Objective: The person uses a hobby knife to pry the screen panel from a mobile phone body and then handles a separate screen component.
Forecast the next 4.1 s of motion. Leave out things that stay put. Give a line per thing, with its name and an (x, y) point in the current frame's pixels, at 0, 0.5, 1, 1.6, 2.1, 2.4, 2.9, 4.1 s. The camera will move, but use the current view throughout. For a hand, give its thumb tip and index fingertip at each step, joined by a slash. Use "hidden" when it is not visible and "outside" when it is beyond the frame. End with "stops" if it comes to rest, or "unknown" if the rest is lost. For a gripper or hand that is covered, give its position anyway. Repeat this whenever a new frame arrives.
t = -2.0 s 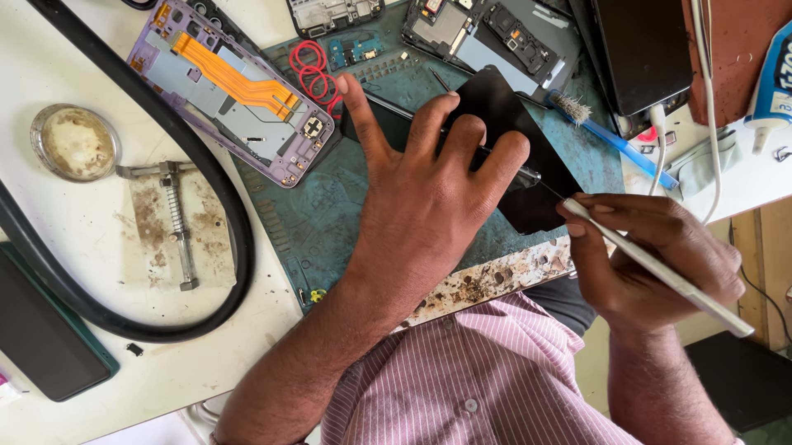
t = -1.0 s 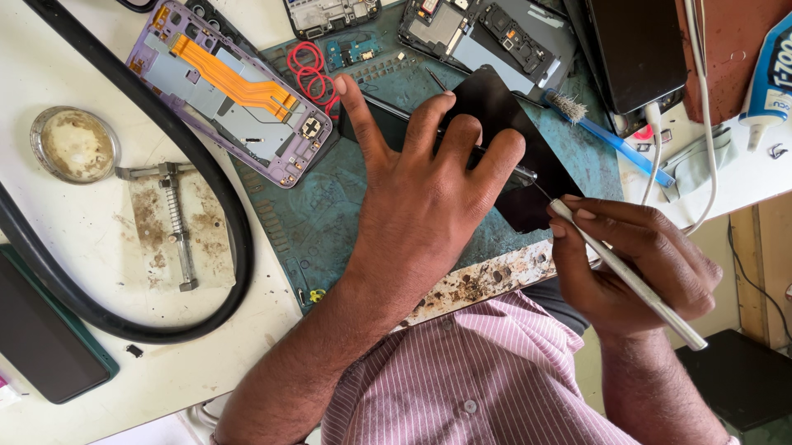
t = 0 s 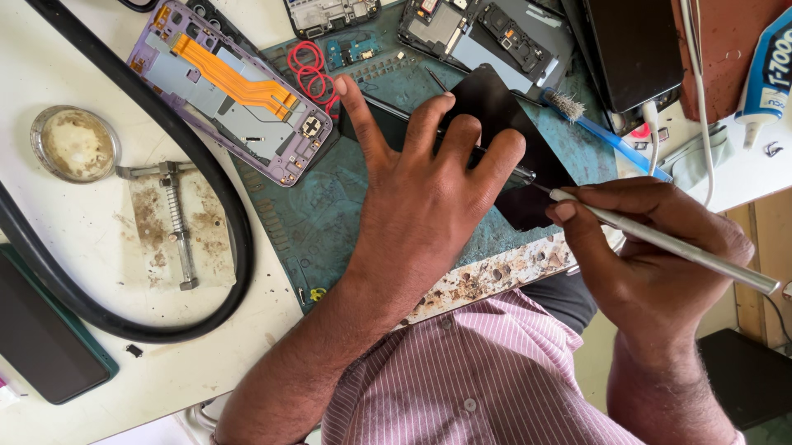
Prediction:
silver hobby knife: (656, 237) (605, 274) (591, 276) (617, 272) (590, 273) (577, 275) (568, 273) (585, 266)
black mobile phone: (436, 141) (435, 141) (436, 140) (425, 143) (427, 141) (426, 140) (426, 135) (417, 137)
left hand: (476, 163)/(499, 141) (476, 155)/(497, 138) (476, 156)/(497, 137) (481, 157)/(493, 136) (477, 156)/(488, 137) (477, 153)/(488, 134) (479, 149)/(491, 130) (481, 136)/(495, 113)
right hand: (569, 202)/(594, 193) (552, 215)/(576, 226) (540, 215)/(566, 232) (553, 217)/(578, 227) (541, 209)/(566, 225) (531, 214)/(557, 230) (527, 211)/(551, 230) (532, 212)/(562, 220)

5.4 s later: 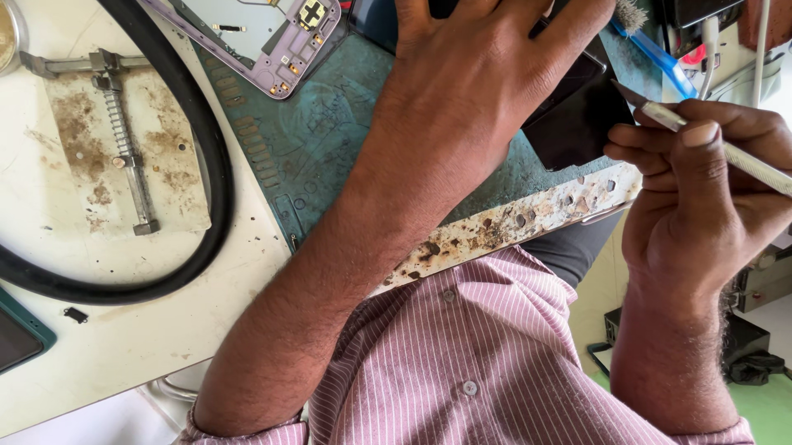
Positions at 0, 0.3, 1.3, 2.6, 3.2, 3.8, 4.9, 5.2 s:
silver hobby knife: (725, 152) (725, 154) (704, 160) (705, 144) (716, 195) (714, 212) (668, 227) (672, 221)
left hand: (516, 37)/outside (518, 48)/outside (542, 51)/(596, 8) (541, 43)/(601, 1) (547, 72)/(592, 25) (531, 70)/(585, 38) (528, 66)/(587, 33) (527, 65)/(586, 31)
right hand: (699, 132)/(684, 126) (694, 129)/(681, 125) (656, 128)/(651, 142) (667, 123)/(652, 136) (676, 138)/(686, 146) (656, 154)/(681, 153) (627, 154)/(651, 162) (622, 155)/(647, 163)

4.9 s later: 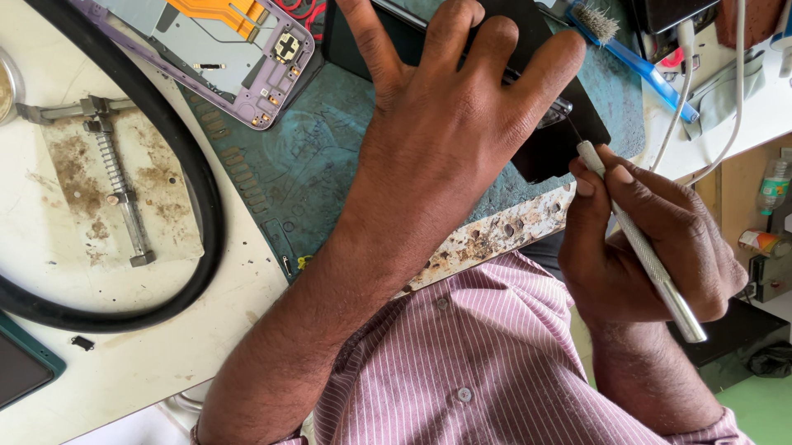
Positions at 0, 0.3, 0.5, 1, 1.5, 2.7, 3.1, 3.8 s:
silver hobby knife: (636, 235) (638, 229) (656, 229) (643, 232) (630, 230) (632, 187) (668, 184) (727, 184)
black mobile phone: (445, 64) (445, 64) (447, 65) (445, 66) (442, 65) (452, 62) (446, 51) (454, 46)
left hand: (493, 86)/(542, 54) (492, 85)/(542, 53) (490, 87)/(537, 56) (497, 89)/(545, 50) (500, 80)/(545, 42) (490, 82)/(541, 53) (544, 101)/(525, 33) (575, 102)/(519, 16)
right hand: (592, 166)/(616, 172) (587, 168)/(611, 174) (597, 166)/(620, 166) (585, 170)/(613, 178) (583, 172)/(599, 174) (577, 144)/(606, 144) (590, 138)/(646, 125) (609, 81)/(660, 99)

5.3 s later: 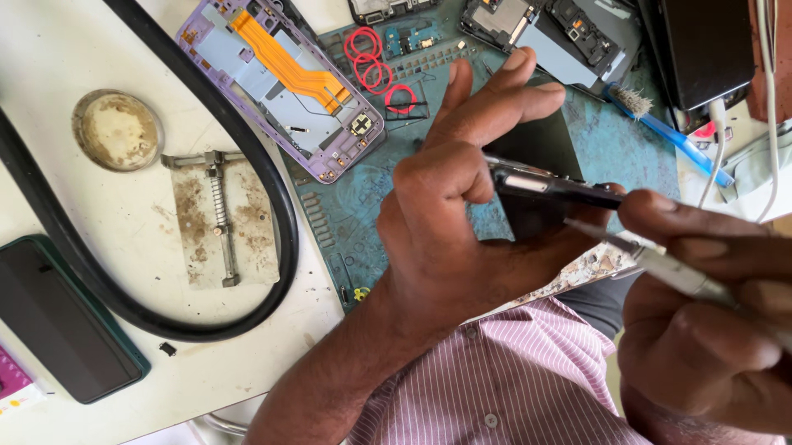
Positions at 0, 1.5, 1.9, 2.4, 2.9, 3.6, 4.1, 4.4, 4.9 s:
silver hobby knife: (699, 286) (716, 261) (713, 284) (713, 301) (738, 283) (740, 273) (728, 280) (724, 266) (715, 266)
left hand: (604, 218)/(487, 179) (609, 198)/(509, 181) (612, 197)/(505, 176) (613, 194)/(513, 178) (620, 202)/(519, 194) (617, 205)/(516, 202) (612, 207)/(512, 195) (597, 216)/(561, 139) (612, 203)/(505, 168)
right hand: (705, 278)/(672, 264) (725, 254)/(676, 274) (713, 257)/(673, 285) (714, 252)/(659, 249) (717, 249)/(722, 231) (645, 268)/(704, 287) (640, 255)/(696, 256) (644, 247)/(699, 242) (618, 253)/(686, 229)

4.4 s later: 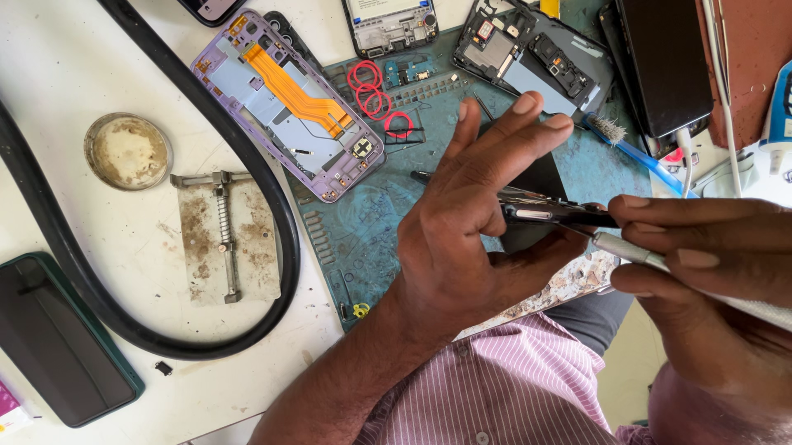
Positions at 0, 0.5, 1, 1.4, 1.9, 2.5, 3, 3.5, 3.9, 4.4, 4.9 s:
silver hobby knife: (693, 281) (686, 280) (685, 280) (687, 280) (683, 280) (666, 254) (662, 244) (708, 258) (777, 241) outside outside
black mobile phone: (516, 203) (510, 201) (507, 200) (511, 198) (503, 193) (497, 182) (492, 182) (502, 186) (510, 182) (502, 169) (501, 168)
black tempered glass card: (532, 182) (532, 182) (532, 182) (532, 182) (532, 182) (532, 182) (556, 181) (732, 156) outside outside outside
left hand: (580, 238)/(546, 169) (593, 226)/(499, 195) (595, 225)/(507, 190) (589, 233)/(526, 208) (595, 226)/(495, 194) (577, 204)/(493, 167) (574, 202)/(488, 161) (584, 203)/(510, 123) (562, 204)/(521, 120) (554, 187)/(494, 97) (550, 187)/(493, 99)
right hand: (623, 265)/(671, 260) (601, 271)/(659, 248) (613, 261)/(651, 249) (607, 269)/(662, 253) (594, 259)/(653, 241) (579, 225)/(636, 165) (561, 240)/(577, 203) (658, 160)/(674, 153) (693, 163)/(722, 136) (637, 153)/(677, 136) (625, 165)/(688, 158)

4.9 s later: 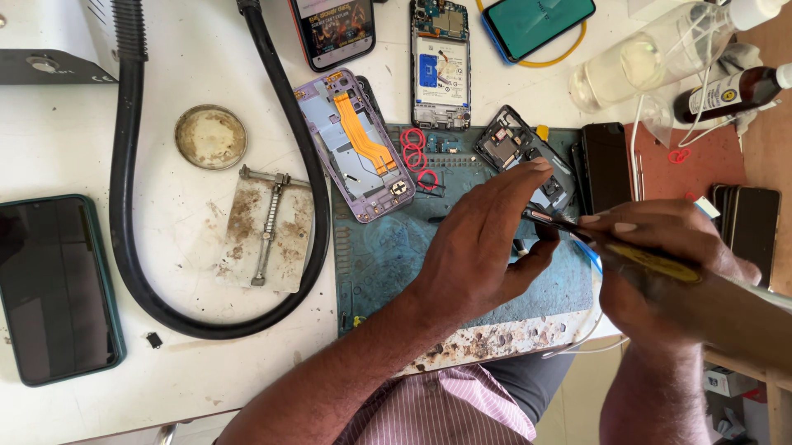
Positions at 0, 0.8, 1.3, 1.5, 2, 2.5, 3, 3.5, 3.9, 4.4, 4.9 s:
silver hobby knife: (693, 272) (683, 288) (695, 308) (700, 315) (705, 337) (704, 328) (699, 334) (695, 339) (694, 332) (694, 329) (703, 330)
black mobile phone: (523, 216) (522, 220) (525, 225) (528, 231) (528, 238) (528, 238) (526, 233) (528, 233) (527, 232) (526, 228) (528, 224)
black tempered glass card: (705, 303) (681, 294) (690, 315) (696, 323) (679, 357) (691, 357) (700, 324) (664, 362) (658, 343) (636, 339) (626, 313)
left hand: (545, 239)/(542, 170) (544, 240)/(543, 173) (547, 246)/(545, 178) (546, 247)/(551, 181) (549, 267)/(554, 192) (550, 269)/(553, 193) (545, 254)/(550, 183) (545, 270)/(553, 185) (538, 263)/(549, 187) (554, 277)/(540, 185) (546, 271)/(537, 184)
right hand: (596, 227)/(630, 226) (580, 235)/(625, 228) (577, 257)/(610, 237) (576, 262)/(615, 242) (611, 333)/(606, 248) (586, 325)/(597, 246) (586, 269)/(611, 232) (606, 312)/(605, 244) (603, 278)/(592, 243) (604, 281)/(585, 241) (603, 286)/(587, 234)

